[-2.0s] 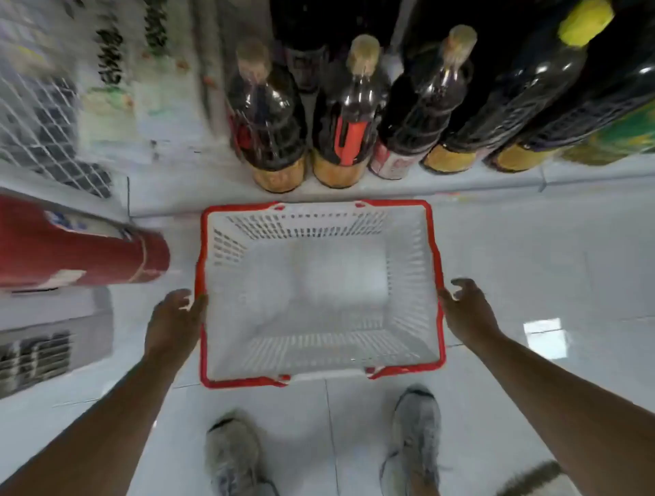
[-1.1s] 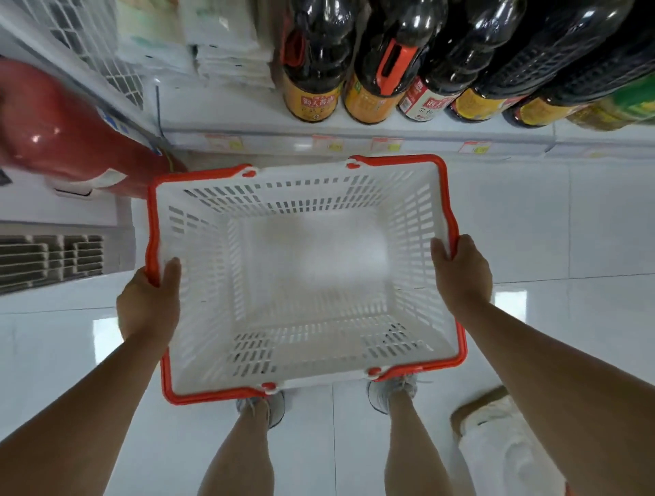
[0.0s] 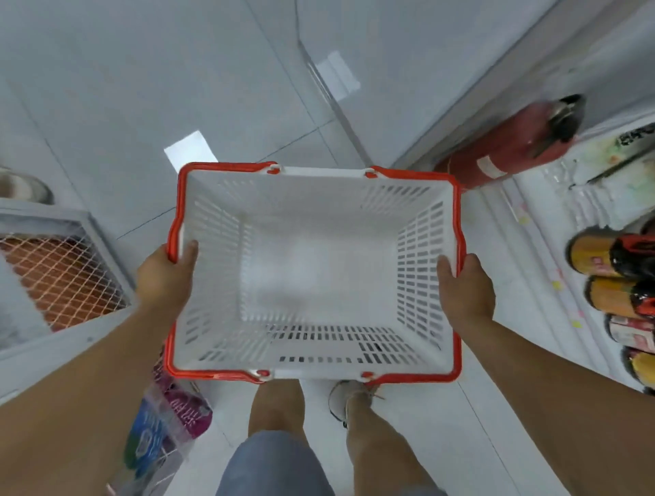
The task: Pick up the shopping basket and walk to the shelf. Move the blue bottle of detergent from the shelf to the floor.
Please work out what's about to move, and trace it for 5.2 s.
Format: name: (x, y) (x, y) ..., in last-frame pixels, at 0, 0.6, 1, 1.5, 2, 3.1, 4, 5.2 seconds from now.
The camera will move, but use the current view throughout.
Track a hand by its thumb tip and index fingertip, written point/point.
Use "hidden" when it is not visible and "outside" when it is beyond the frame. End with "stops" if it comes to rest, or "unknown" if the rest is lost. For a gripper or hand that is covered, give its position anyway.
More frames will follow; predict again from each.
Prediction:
white shopping basket with red handles: (315, 273) (144, 105) outside outside outside outside outside hidden
left hand: (193, 240)/(187, 266) (16, 104)/(11, 130) outside outside outside outside outside outside
right hand: (443, 255)/(448, 271) (280, 68)/(292, 86) outside outside outside outside outside outside

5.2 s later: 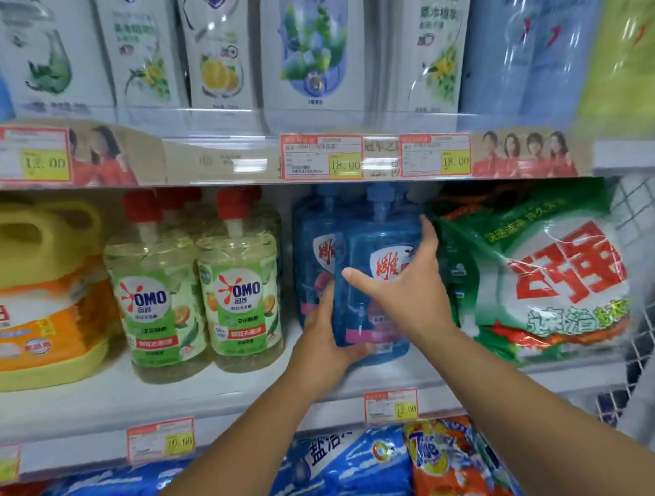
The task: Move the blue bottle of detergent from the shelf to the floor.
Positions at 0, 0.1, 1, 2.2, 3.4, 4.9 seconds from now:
blue detergent pump bottle: (379, 281) (388, 281) (290, 417) (214, 476) (259, 457) outside
left hand: (385, 344)/(344, 271) (384, 344)/(339, 272) outside/(258, 433) outside/(178, 456) outside/(211, 460) outside
right hand: (343, 272)/(419, 212) (357, 263)/(431, 214) (310, 394)/(352, 326) (186, 438)/(268, 340) (237, 423)/(313, 323) outside

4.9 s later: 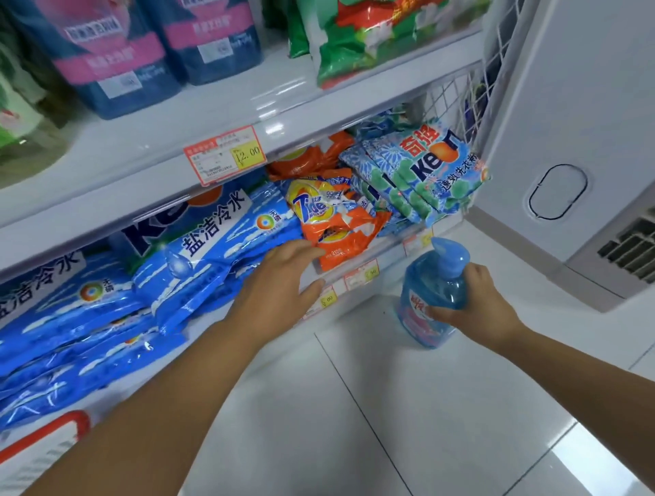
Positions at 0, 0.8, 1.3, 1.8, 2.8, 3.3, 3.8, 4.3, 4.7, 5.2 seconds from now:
blue detergent pump bottle: (208, 29) (208, 29) outside outside (20, 221) (26, 284) (165, 310) (183, 277) (214, 328) (207, 366)
left hand: (322, 281)/(323, 247) (157, 155)/(151, 143) (162, 162)/(150, 159) (158, 152)/(142, 116) (91, 368)/outside (103, 376)/(28, 258) (162, 404)/(170, 266) (248, 382)/(105, 225) (246, 406)/(219, 282) (219, 419)/(175, 324)
right hand: (422, 309)/(444, 271) (158, 2)/outside outside outside outside outside (106, 274)/(26, 93) (93, 101)/(71, 85) outside/(68, 175) (141, 397)/(131, 315)

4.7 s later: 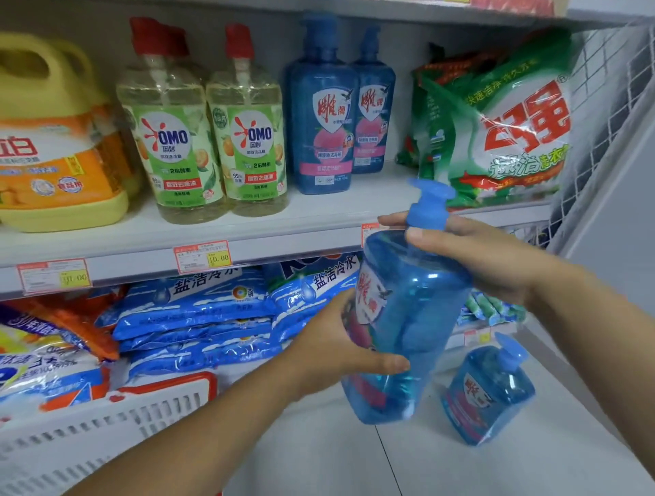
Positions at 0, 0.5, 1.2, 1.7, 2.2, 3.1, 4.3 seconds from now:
blue detergent pump bottle: (401, 319) (349, 356) (303, 427) (311, 432) stops
blue detergent pump bottle: (323, 123) (323, 123) (323, 123) (323, 123) (323, 123) (348, 122) (295, 258)
left hand: (405, 370)/(384, 302) (339, 400)/(319, 327) (233, 433)/(241, 393) (300, 254)/(303, 223) (322, 227)/(306, 218) (323, 227)/(304, 222) (298, 345)/(270, 243)
right hand: (401, 243)/(378, 230) (336, 350)/(334, 304) (289, 440)/(297, 390) (348, 240)/(336, 230) (304, 154)/(359, 112) (337, 150)/(362, 118) (296, 232)/(346, 156)

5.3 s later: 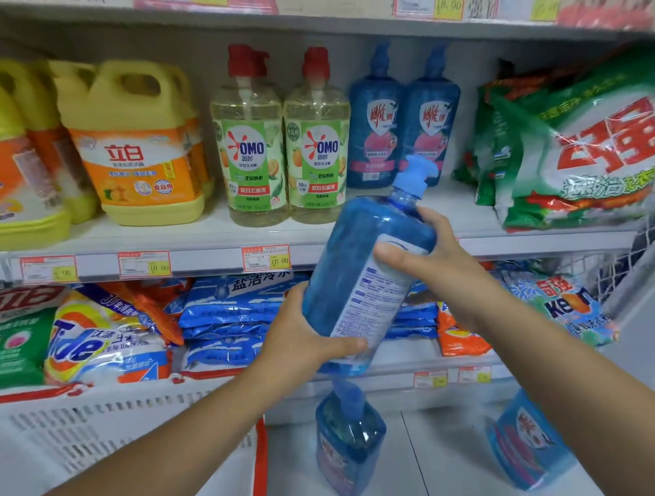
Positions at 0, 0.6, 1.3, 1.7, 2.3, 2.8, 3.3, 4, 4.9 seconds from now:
blue detergent pump bottle: (368, 278) (384, 291) (452, 368) (419, 427) (450, 405) stops
blue detergent pump bottle: (428, 128) (428, 128) (428, 128) (428, 128) (428, 128) (428, 128) (439, 125) (449, 120) (470, 219)
left hand: (369, 345)/(332, 286) (375, 367)/(364, 286) (376, 412)/(370, 367) (364, 415)/(367, 372) (398, 363)/(398, 318) (409, 225)/(388, 234) (411, 220)/(389, 225) (419, 216)/(395, 211) (439, 301)/(402, 215)
right hand: (379, 245)/(402, 204) (417, 267)/(401, 209) (440, 358)/(448, 315) (408, 438)/(415, 383) (447, 354)/(441, 319) (437, 162)/(451, 139) (417, 145)/(441, 127) (435, 133)/(444, 126) (447, 194)/(483, 180)

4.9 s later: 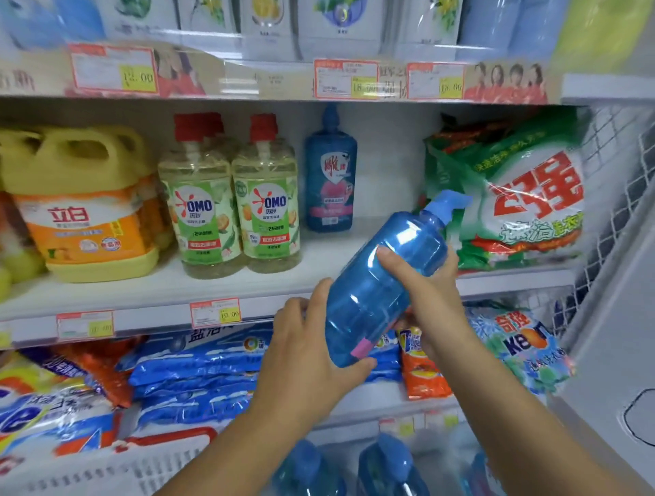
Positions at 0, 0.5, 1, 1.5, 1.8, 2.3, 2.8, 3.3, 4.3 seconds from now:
blue detergent pump bottle: (384, 286) (367, 275) (373, 281) (397, 269) (364, 273) (379, 280) (376, 269) (403, 191) (388, 178)
left hand: (376, 358)/(337, 272) (363, 358)/(325, 285) (347, 352)/(333, 306) (373, 346)/(345, 265) (367, 352)/(334, 270) (370, 330)/(348, 291) (371, 315)/(353, 275) (350, 282)/(339, 255) (342, 275)/(331, 271)
right hand: (376, 253)/(416, 233) (376, 250)/(425, 214) (383, 264)/(412, 215) (402, 241)/(424, 204) (373, 248)/(392, 206) (381, 261)/(386, 238) (364, 281)/(375, 245) (386, 199)/(407, 177) (384, 198)/(400, 181)

